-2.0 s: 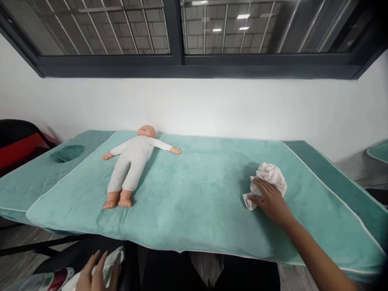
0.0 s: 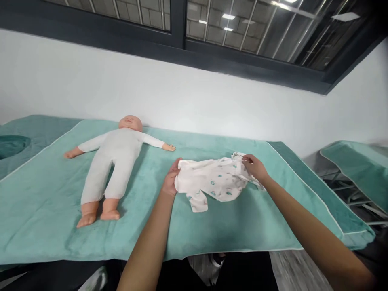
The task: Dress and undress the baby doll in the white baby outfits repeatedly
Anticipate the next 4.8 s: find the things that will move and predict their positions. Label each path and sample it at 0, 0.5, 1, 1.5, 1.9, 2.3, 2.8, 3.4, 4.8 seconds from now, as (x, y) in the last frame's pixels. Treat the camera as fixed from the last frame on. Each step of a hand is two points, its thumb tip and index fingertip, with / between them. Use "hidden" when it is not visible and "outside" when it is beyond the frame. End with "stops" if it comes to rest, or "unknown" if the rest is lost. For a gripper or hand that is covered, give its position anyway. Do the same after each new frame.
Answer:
white printed baby shirt: (213, 179) (208, 180) (210, 194) (215, 193) (202, 173) (215, 171) (205, 185) (196, 173) (206, 171)
left hand: (182, 170)/(181, 158) (175, 167)/(172, 157) (204, 189)/(204, 179) (202, 164)/(198, 159) (202, 155)/(198, 153) (175, 153)/(183, 149) (178, 156)/(172, 157) (177, 154)/(171, 153) (204, 162)/(200, 154)
right hand: (244, 163)/(242, 159) (241, 168)/(242, 172) (205, 169)/(207, 175) (207, 164)/(206, 164) (225, 147)/(219, 145) (252, 155)/(237, 149) (223, 160)/(227, 162) (212, 153)/(214, 152) (237, 154)/(235, 151)

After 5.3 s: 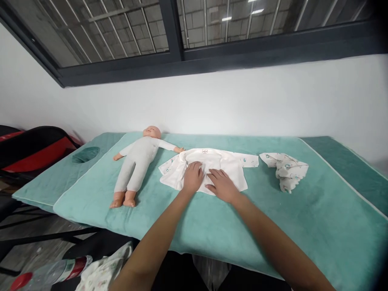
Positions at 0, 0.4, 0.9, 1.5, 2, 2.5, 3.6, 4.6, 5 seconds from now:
white printed baby shirt: (207, 168) (204, 172) (202, 173) (203, 174) (203, 174) (200, 174) (185, 176) stops
baby doll: (140, 156) (140, 156) (140, 156) (140, 156) (140, 156) (140, 156) (139, 159) (206, 177) (206, 175)
left hand: (201, 169)/(204, 165) (181, 192)/(188, 186) (181, 191)/(182, 191) (181, 188)/(179, 196) (180, 187)/(179, 195) (179, 187)/(178, 196) (128, 163)/(137, 167) (197, 184)/(200, 176) (179, 161)/(181, 161)
right hand: (206, 186)/(206, 176) (208, 194)/(212, 193) (213, 197)/(215, 194) (231, 196)/(231, 198) (217, 189)/(214, 183) (205, 158)/(208, 153) (145, 139)/(149, 141) (211, 147)/(210, 151) (214, 146)/(225, 137)

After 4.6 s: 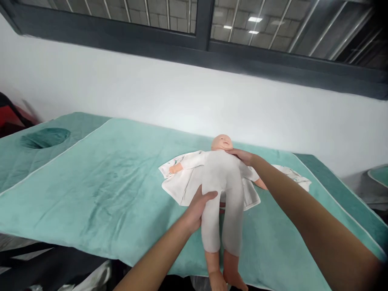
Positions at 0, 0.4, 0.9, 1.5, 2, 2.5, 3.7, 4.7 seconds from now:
white printed baby shirt: (193, 178) (193, 178) (194, 187) (191, 181) (192, 178) (192, 174) (232, 181) (207, 170)
baby doll: (222, 184) (222, 182) (220, 184) (221, 184) (221, 183) (220, 182) (210, 182) (214, 178)
left hand: (218, 193)/(214, 183) (193, 163)/(191, 163) (186, 161)/(188, 159) (182, 152)/(180, 154) (197, 153)/(193, 155) (189, 151)/(185, 155) (234, 168)/(232, 169) (214, 187)/(216, 185)
right hand: (225, 152)/(220, 155) (228, 150)/(237, 143) (188, 169)/(189, 161) (197, 161)/(196, 156) (198, 162)/(198, 160) (237, 167)/(242, 183) (221, 166)/(220, 159) (223, 166)/(222, 159)

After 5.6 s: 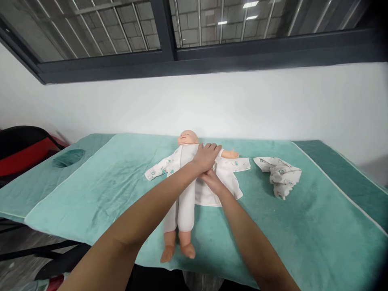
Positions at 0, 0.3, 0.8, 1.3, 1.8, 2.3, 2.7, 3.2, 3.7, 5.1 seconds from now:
white printed baby shirt: (213, 184) (210, 182) (208, 179) (203, 172) (193, 177) (192, 165) (182, 164) (155, 166) (137, 177) (137, 177)
white printed baby pants: (281, 175) (281, 175) (281, 175) (281, 175) (281, 175) (281, 175) (281, 175) (281, 175) (288, 184) (164, 210)
baby doll: (185, 178) (182, 179) (180, 178) (187, 180) (188, 182) (193, 175) stops
left hand: (213, 158)/(219, 149) (205, 154)/(212, 151) (207, 155)/(211, 154) (207, 156)/(210, 155) (178, 154)/(179, 152) (182, 160)/(184, 158) (176, 164)/(178, 164) (171, 167)/(167, 160) (170, 168)/(170, 163) (151, 204)/(161, 201)
right hand: (196, 173)/(193, 164) (219, 163)/(220, 163) unknown

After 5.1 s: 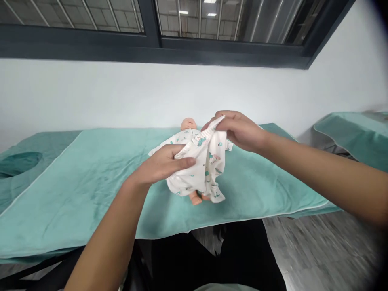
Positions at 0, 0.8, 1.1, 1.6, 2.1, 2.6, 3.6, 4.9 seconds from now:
white printed baby pants: (199, 163) (196, 166) (207, 160) (210, 164) (199, 160) (201, 173) (202, 207) (205, 189)
left hand: (197, 154)/(195, 158) (188, 118)/(178, 127) (199, 125)/(192, 126) (208, 158)/(207, 144) (193, 154)/(193, 141) (186, 158)/(189, 141) (211, 189)/(210, 186) (216, 180)/(211, 173)
right hand: (212, 129)/(216, 132) (207, 148)/(203, 145) (209, 129)/(206, 131) (217, 108)/(204, 129) (208, 121)/(194, 127) (208, 135)/(194, 142) (214, 191)/(210, 191) unknown

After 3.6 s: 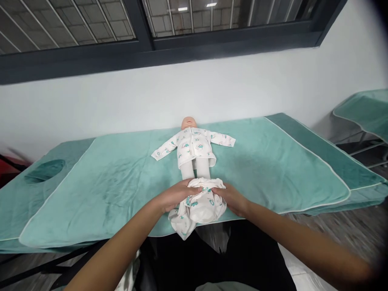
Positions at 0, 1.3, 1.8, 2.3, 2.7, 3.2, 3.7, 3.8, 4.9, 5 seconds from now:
white printed baby pants: (200, 205) (204, 187) (203, 186) (207, 183) (203, 182) (199, 173) (195, 172) stops
left hand: (205, 188)/(206, 185) (212, 179)/(208, 172) (199, 165)/(199, 163) (210, 171)/(208, 164) (199, 158)/(199, 154) (186, 144)/(189, 143) (188, 150)/(190, 150) (186, 150)/(190, 151) (192, 161)/(194, 159) (190, 153)/(192, 153)

